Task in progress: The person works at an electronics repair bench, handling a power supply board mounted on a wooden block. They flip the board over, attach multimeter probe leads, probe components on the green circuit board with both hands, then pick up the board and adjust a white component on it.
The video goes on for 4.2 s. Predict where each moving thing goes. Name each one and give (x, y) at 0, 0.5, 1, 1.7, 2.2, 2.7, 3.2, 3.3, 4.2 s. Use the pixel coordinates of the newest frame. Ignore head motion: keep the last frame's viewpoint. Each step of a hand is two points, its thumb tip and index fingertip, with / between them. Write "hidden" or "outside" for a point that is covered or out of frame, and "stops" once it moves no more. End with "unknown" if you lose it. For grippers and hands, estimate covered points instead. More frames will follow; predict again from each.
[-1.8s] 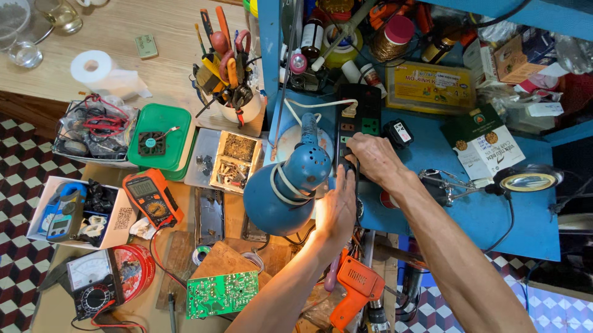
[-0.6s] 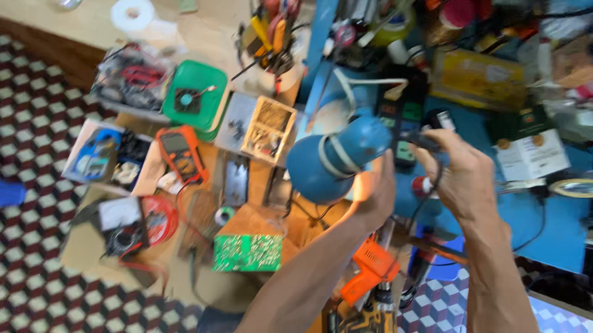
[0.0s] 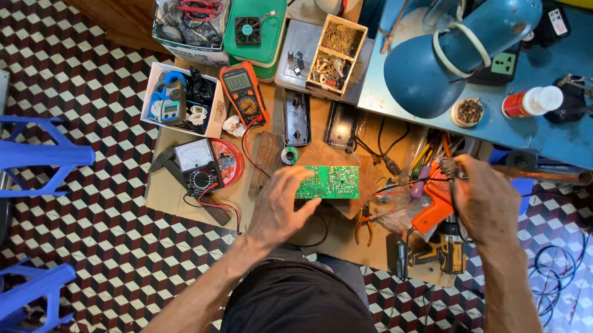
power supply circuit board: (327, 182) (333, 178) (338, 175) (347, 165) (341, 163) (341, 163) (339, 177) (337, 177) (328, 166)
black mains lead with plug: (449, 168) (372, 201) stops
circuit board's black power cord: (382, 155) (382, 155) (382, 155) (382, 155) (382, 155) (382, 155) (386, 162) (392, 166) (379, 172)
left hand: (317, 201)/(308, 174) (319, 198)/(322, 153) (325, 196)/(319, 171) (315, 166)/(346, 174) (313, 156)/(345, 169) (308, 152)/(346, 175) (306, 159)/(340, 180) (303, 158)/(336, 179) (299, 147)/(330, 170)
right hand: (455, 180)/(461, 161) (374, 245)/(383, 229) (357, 246)/(365, 232) (373, 216)/(376, 205) (368, 208)/(367, 197) (382, 191)/(379, 182) (376, 165)/(384, 153) (385, 170)/(384, 163) (357, 202)/(357, 194)

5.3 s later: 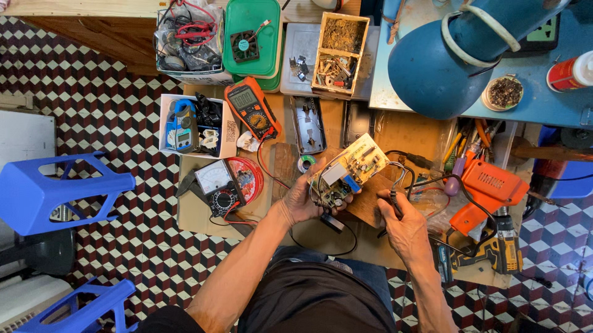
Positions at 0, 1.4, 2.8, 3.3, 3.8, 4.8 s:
power supply circuit board: (347, 171) (348, 172) (348, 178) (348, 182) (340, 191) (343, 196)
circuit board's black power cord: (404, 168) (406, 171) (393, 160) stops
left hand: (319, 158)/(354, 173) (321, 158)/(353, 175) (329, 184)/(354, 186) (327, 192)/(351, 191) (316, 199)/(341, 199) (320, 198)/(346, 200)
right hand: (381, 202)/(379, 196) (380, 204)/(387, 193) (322, 228)/(355, 193) (323, 237)/(350, 204) (350, 197)/(354, 184) (351, 198)/(354, 186)

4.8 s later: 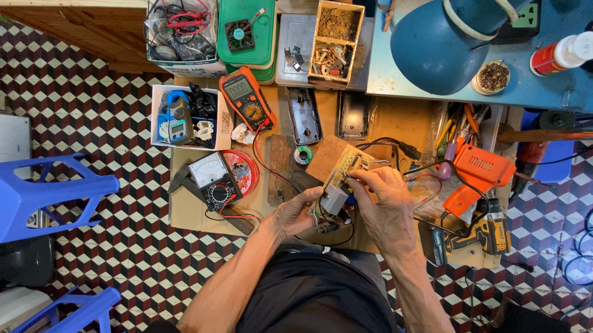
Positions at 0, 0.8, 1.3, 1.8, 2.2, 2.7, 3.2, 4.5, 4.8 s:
power supply circuit board: (341, 185) (341, 185) (350, 185) (354, 187) (355, 187) (359, 185) stops
left hand: (318, 188)/(342, 191) (316, 188)/(345, 193) (328, 189)/(349, 194) (332, 189)/(351, 194) (334, 189)/(352, 195) (337, 185)/(356, 191) (340, 187)/(358, 195) stops
right hand: (351, 185)/(353, 173) (349, 185)/(352, 174) (358, 184)/(361, 173) (362, 182)/(364, 173) (365, 180)/(364, 176) (375, 178)/(373, 171) stops

